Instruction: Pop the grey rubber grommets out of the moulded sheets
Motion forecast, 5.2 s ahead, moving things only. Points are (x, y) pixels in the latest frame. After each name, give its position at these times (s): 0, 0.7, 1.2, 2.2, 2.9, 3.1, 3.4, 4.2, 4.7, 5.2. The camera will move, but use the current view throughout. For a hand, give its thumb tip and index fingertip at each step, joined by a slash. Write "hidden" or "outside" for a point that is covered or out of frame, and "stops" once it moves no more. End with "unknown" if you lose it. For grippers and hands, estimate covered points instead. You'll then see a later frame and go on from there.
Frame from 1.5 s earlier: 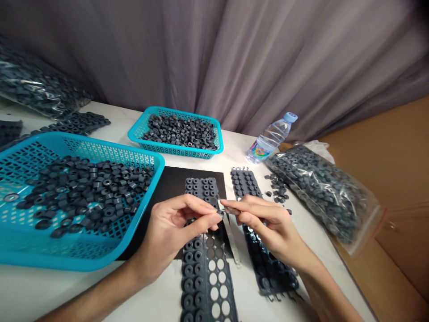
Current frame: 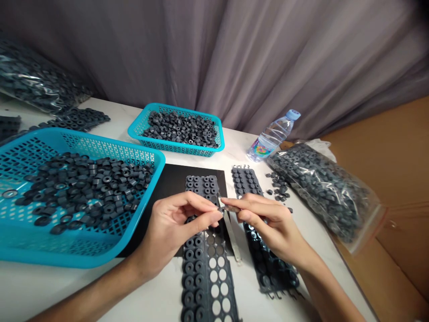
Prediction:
left hand: (219, 215)/(213, 217) (218, 213)/(213, 215) (220, 213)/(213, 216) (220, 214)/(213, 216) (221, 212)/(214, 206) (222, 212)/(216, 206) (222, 212)/(218, 206) (221, 216)/(218, 213) stops
right hand: (240, 212)/(224, 200) (240, 212)/(223, 201) (239, 212)/(224, 201) (240, 212)/(224, 201) (239, 207)/(228, 204) (240, 213)/(229, 206) (238, 216)/(225, 207) stops

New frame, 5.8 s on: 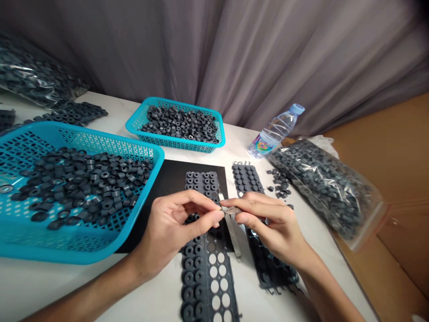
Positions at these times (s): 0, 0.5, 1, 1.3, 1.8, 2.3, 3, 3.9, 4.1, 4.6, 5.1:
pink-handled thread snips: (234, 210) (234, 210) (233, 211) (238, 207) (238, 205) (281, 176) (259, 169) (226, 169) stops
white craft knife: (231, 230) (231, 230) (231, 230) (231, 230) (231, 230) (231, 230) (231, 230) (242, 231) (251, 230) (239, 204) (246, 194)
left hand: (220, 213)/(218, 213) (219, 213)/(218, 215) (219, 214)/(218, 214) (221, 213)/(218, 214) (223, 210)/(215, 212) (208, 209)/(211, 196) (206, 198)/(217, 192) (203, 197)/(211, 195) stops
right hand: (237, 216)/(223, 204) (236, 215)/(223, 204) (235, 215)/(223, 206) (240, 211)/(226, 201) (226, 208)/(229, 212) (275, 177)/(278, 181) (260, 174)/(258, 167) (227, 217)/(233, 209) (236, 207)/(229, 191) (230, 196)/(222, 174) (234, 173)/(219, 189)

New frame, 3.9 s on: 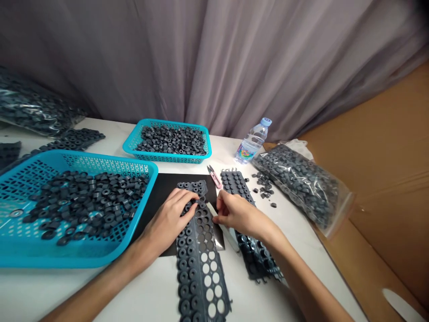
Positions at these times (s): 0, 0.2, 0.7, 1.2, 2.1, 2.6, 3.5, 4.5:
white craft knife: (222, 225) (226, 223) (210, 202) (219, 195) (224, 199) (224, 199) (226, 199) (230, 196)
right hand: (217, 219)/(221, 212) (222, 209)/(217, 196) (214, 199)/(207, 182) (217, 180)/(208, 195) (208, 200)/(207, 199) (209, 201)/(207, 199) (208, 201)/(206, 200) (210, 195)/(209, 197)

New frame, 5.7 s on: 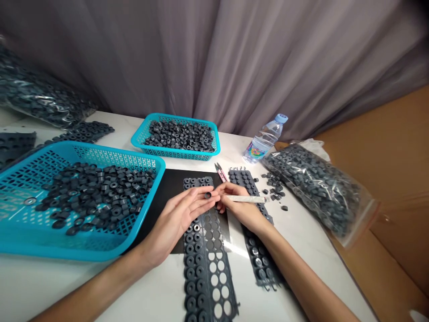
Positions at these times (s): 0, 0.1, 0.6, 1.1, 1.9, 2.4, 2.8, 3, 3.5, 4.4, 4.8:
white craft knife: (242, 199) (242, 199) (242, 199) (241, 195) (244, 190) (245, 190) (243, 191) (239, 192) (242, 191) stops
grey rubber grommet: (207, 195) (207, 195) (130, 165) hidden hidden hidden hidden hidden hidden hidden hidden
left hand: (197, 187)/(212, 189) (197, 186)/(213, 186) (124, 155)/(140, 156) (116, 165)/(128, 162) (208, 194)/(216, 188) (207, 193)/(214, 190) (207, 193)/(214, 190) (208, 193)/(214, 190) (207, 193)/(213, 190) (205, 195)/(213, 197) (205, 184)/(208, 188)
right hand: (217, 195)/(215, 195) (217, 195)/(215, 195) (214, 191)/(214, 196) (220, 182)/(217, 192) (222, 190)/(221, 190) (223, 189)/(222, 189) (221, 191)/(221, 190) (220, 191)/(220, 190) (220, 190)/(219, 190) (219, 191)/(218, 191) (221, 185)/(221, 187)

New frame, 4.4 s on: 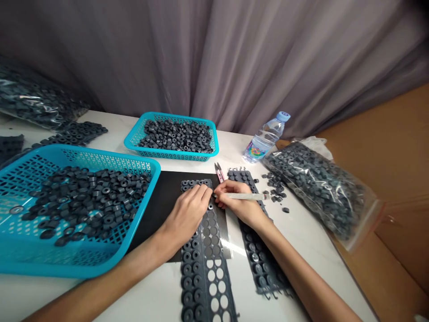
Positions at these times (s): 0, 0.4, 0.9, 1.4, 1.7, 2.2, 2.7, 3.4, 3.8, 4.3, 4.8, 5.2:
white craft knife: (241, 196) (244, 195) (251, 193) (248, 194) (247, 195) (248, 200) (247, 198) (250, 198) (251, 198) (253, 200) stops
left hand: (203, 198)/(211, 200) (203, 187)/(206, 191) (207, 192)/(211, 193) (208, 195)/(211, 193) (208, 195)/(211, 195) (205, 192)/(205, 188) (194, 191)/(188, 183) (212, 193)/(202, 187) (214, 197)/(210, 190) stops

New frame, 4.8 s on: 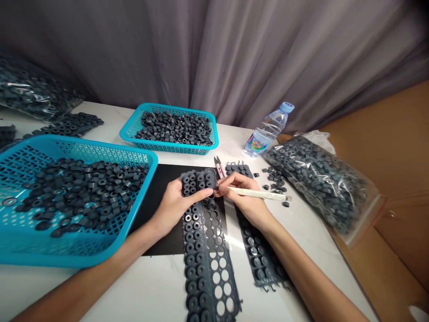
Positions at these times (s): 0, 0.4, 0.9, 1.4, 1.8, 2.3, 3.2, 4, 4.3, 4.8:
white craft knife: (253, 193) (254, 195) (254, 197) (252, 192) (249, 193) (243, 199) (251, 189) (249, 189) stops
grey rubber grommet: hidden hidden hidden hidden hidden (213, 189) (213, 189) (213, 189) (216, 188) (212, 180)
left hand: (212, 191)/(208, 182) (212, 190)/(209, 181) (212, 192)/(211, 185) (208, 192)/(200, 175) (208, 195)/(211, 190) (207, 194)/(210, 195) (210, 190)/(215, 186) (211, 191)/(215, 187) (213, 191)/(214, 189) (209, 180)/(209, 179)

